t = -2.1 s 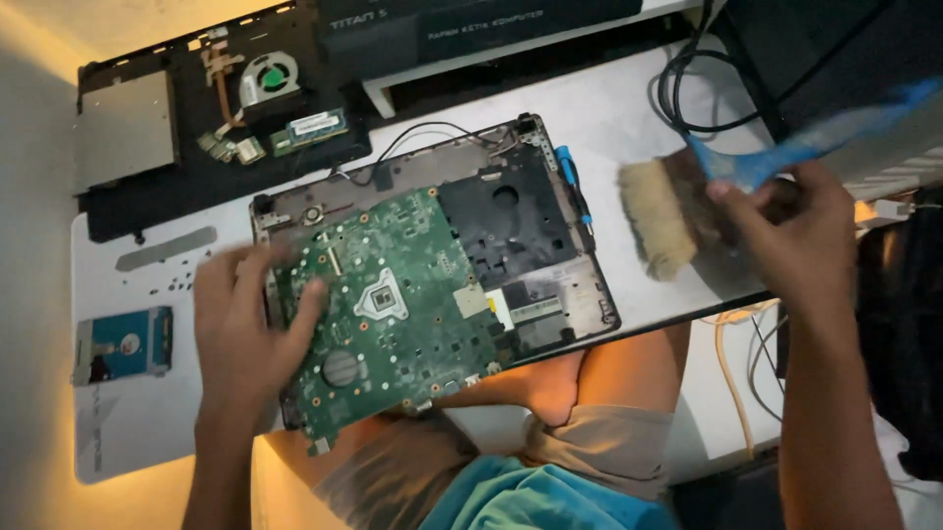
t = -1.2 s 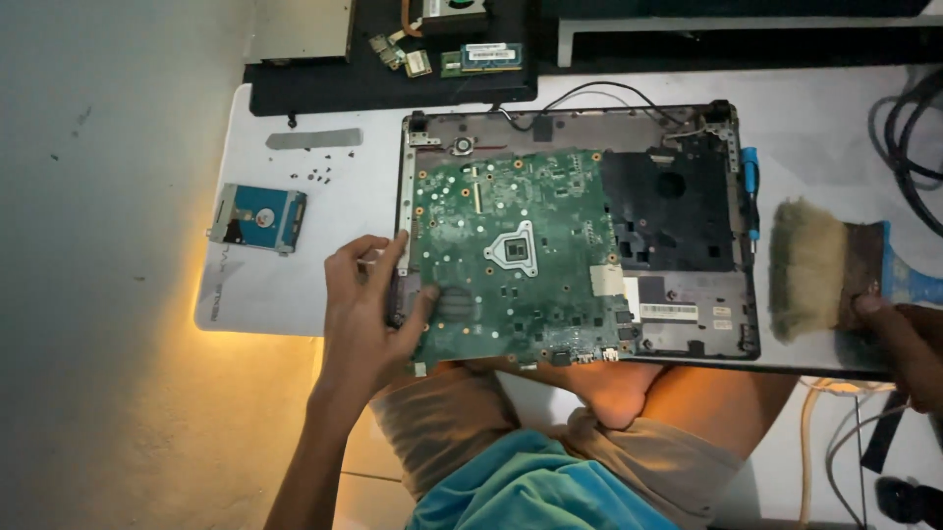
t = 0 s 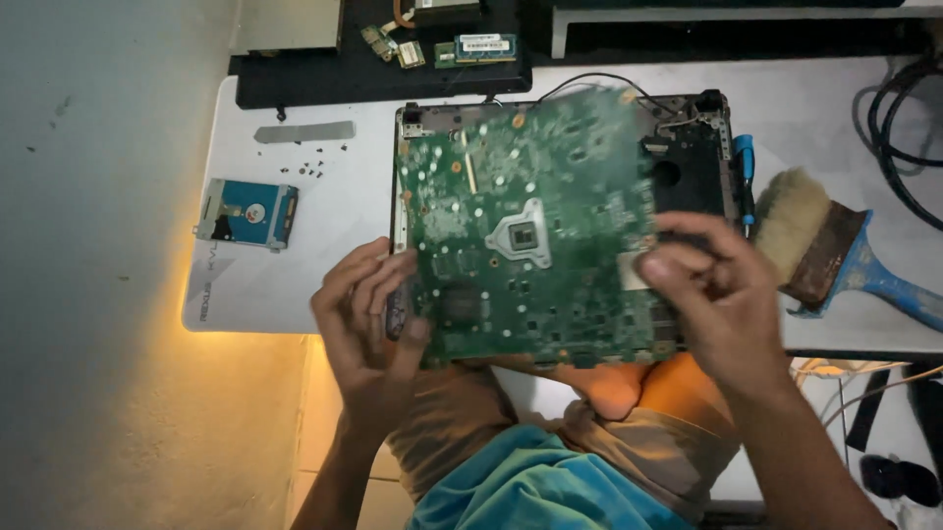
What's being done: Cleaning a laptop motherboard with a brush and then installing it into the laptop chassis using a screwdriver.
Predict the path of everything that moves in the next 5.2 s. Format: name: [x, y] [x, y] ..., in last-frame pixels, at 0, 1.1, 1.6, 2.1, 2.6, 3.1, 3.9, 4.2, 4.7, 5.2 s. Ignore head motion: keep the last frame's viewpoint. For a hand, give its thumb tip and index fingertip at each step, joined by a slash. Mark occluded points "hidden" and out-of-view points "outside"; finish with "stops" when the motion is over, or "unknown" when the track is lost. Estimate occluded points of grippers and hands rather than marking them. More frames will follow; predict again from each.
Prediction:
green laptop motherboard: [526, 236] [541, 239] [341, 319] [513, 255] [535, 111] [575, 97] [613, 149] [606, 97] [574, 232] [620, 155]
left hand: [421, 325]/[368, 265] [442, 288]/[442, 231] [241, 363]/[236, 326] [394, 273]/[414, 200] [394, 114]/[423, 71] [385, 24]/[454, 29] [500, 120]/[534, 90] [490, 90]/[518, 67] [498, 165]/[551, 151] [490, 110]/[508, 88]
right hand: [651, 273]/[659, 222] [793, 268]/[838, 181] [759, 252]/[757, 215] [796, 211]/[792, 184] [647, 97]/[635, 61] [706, 75]/[692, 48] [842, 21]/[707, 31] [783, 72]/[771, 102] [677, 170]/[638, 121] [735, 110]/[724, 85]

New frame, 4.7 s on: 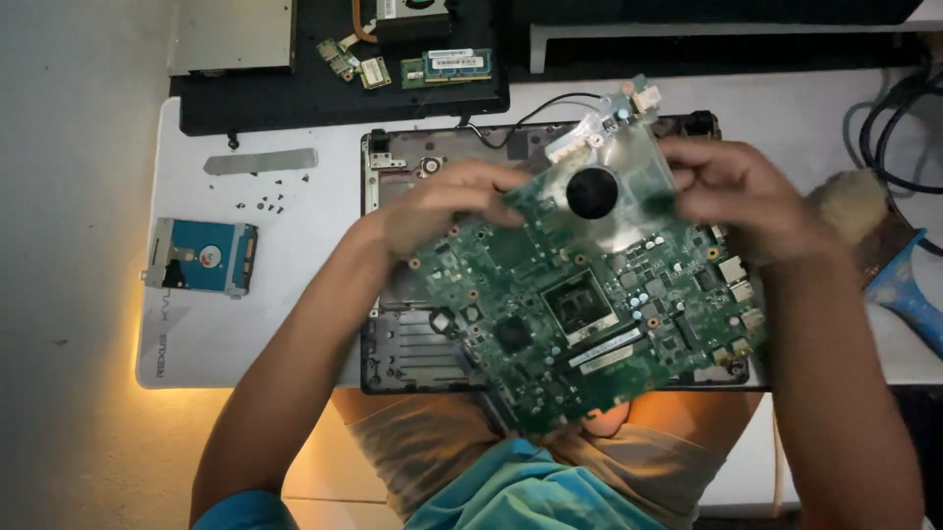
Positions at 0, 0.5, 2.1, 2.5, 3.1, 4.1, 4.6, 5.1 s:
green laptop motherboard: [582, 280] [632, 193] hidden [671, 246] [610, 254] [600, 263] [617, 267] [632, 271]
left hand: [499, 210]/[555, 191] [488, 153]/[506, 123] [560, 438]/[553, 388] [566, 418]/[577, 387] [512, 453]/[528, 437] [525, 450]/[541, 432] [526, 452]/[532, 441] [529, 447]/[536, 434]
right hand: [692, 213]/[646, 154] [750, 141]/[736, 110] unknown

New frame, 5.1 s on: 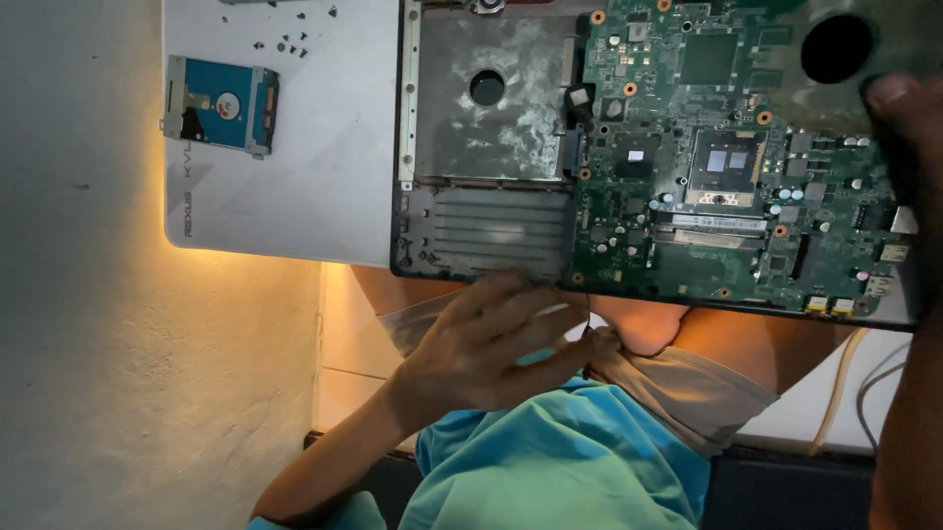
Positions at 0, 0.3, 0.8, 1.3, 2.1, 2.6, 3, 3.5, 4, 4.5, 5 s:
green laptop motherboard: [737, 155] [740, 157] [728, 166] [735, 149] [732, 119] [751, 137] [749, 151] stops
left hand: [586, 346]/[600, 335] [593, 337]/[594, 300] [577, 318]/[578, 289] [609, 307]/[605, 290] [749, 304]/[833, 230] [752, 321]/[858, 240] [750, 134]/outside [691, 102]/outside [678, 104]/outside [674, 105]/outside [677, 107]/outside
right hand: [882, 90]/[873, 129] [874, 94]/[842, 92] [872, 108]/[917, 73] [891, 104]/outside [934, 105]/outside outside outside outside outside outside outside

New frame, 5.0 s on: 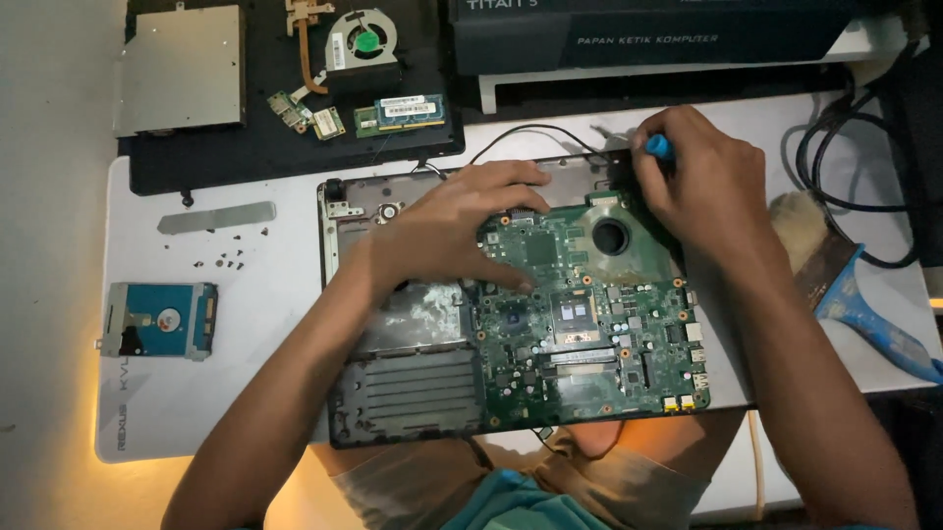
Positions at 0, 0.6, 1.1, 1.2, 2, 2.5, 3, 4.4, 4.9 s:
blue and black screwdriver: [645, 144] [683, 154] [700, 141] [706, 140] [669, 159] [677, 152] [702, 141] hidden hidden
left hand: [523, 291]/[545, 218] [540, 258]/[559, 203] [540, 261]/[563, 200] [540, 261]/[561, 205] [482, 251]/[479, 236] [470, 261]/[491, 224] [405, 148]/[431, 158] [199, 104]/[225, 98] [145, 269]/[132, 265]
right hand: [643, 151]/[650, 140] [663, 194]/[666, 140] [685, 163]/[674, 138] [677, 159]/[682, 140] [653, 173]/[668, 145] [658, 169]/[676, 142] [678, 134]/[685, 123] [669, 119]/[677, 91] unknown

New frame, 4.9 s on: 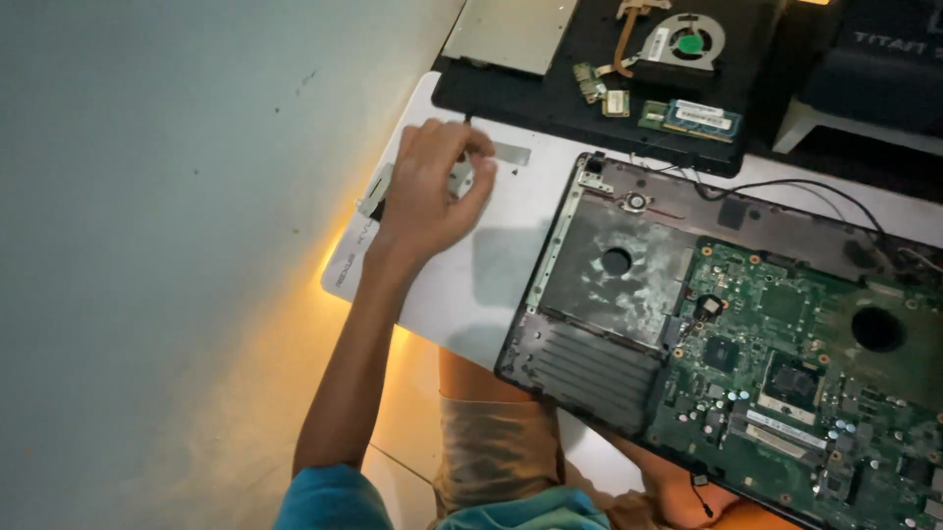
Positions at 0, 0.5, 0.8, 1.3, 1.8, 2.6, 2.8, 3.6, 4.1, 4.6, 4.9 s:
blue and black screwdriver: hidden [819, 233] [770, 248] [751, 272] [747, 273] [738, 270] [734, 267] [730, 267] [730, 269] [747, 221] [796, 230]
left hand: [493, 162]/[492, 153] [431, 171]/[431, 166] [405, 200]/[401, 198] [433, 183]/[433, 179] [432, 166]/[437, 162] [426, 151]/[429, 148] [432, 150]/[431, 149] [456, 176]/[465, 168] [480, 173]/[478, 172] [481, 154]/[473, 152] [482, 164]/[481, 158]

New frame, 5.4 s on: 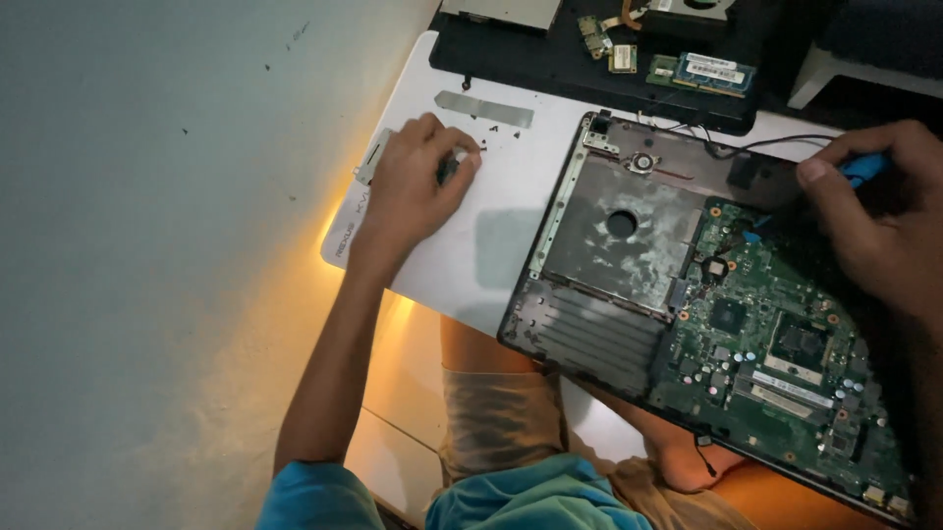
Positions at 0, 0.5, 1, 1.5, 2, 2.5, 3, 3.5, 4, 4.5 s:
blue and black screwdriver: [803, 203] [829, 205] [742, 212] [679, 215] [829, 147] outside outside [918, 195] [933, 193] [937, 186]
flat gray metal strip: [485, 109] [485, 109] [507, 94] [506, 86] [527, 92] stops
tiny black screw: hidden hidden hidden hidden hidden [801, 144] [802, 155] [790, 153] [812, 160] [814, 159]
left hand: [470, 161]/[469, 156] [487, 118]/[486, 115] [499, 121]/[497, 119] [498, 125]/[493, 122] [696, 133]/[709, 131] [793, 144]/[811, 140] [788, 159]/[803, 153] [779, 155]/[797, 145] [795, 160]/[809, 152] [796, 162]/[806, 154]
right hand: [812, 168]/[832, 159] [860, 167]/[849, 166] [764, 204]/[770, 183] [698, 223]/[715, 200] [845, 150]/[863, 133] outside outside outside outside outside

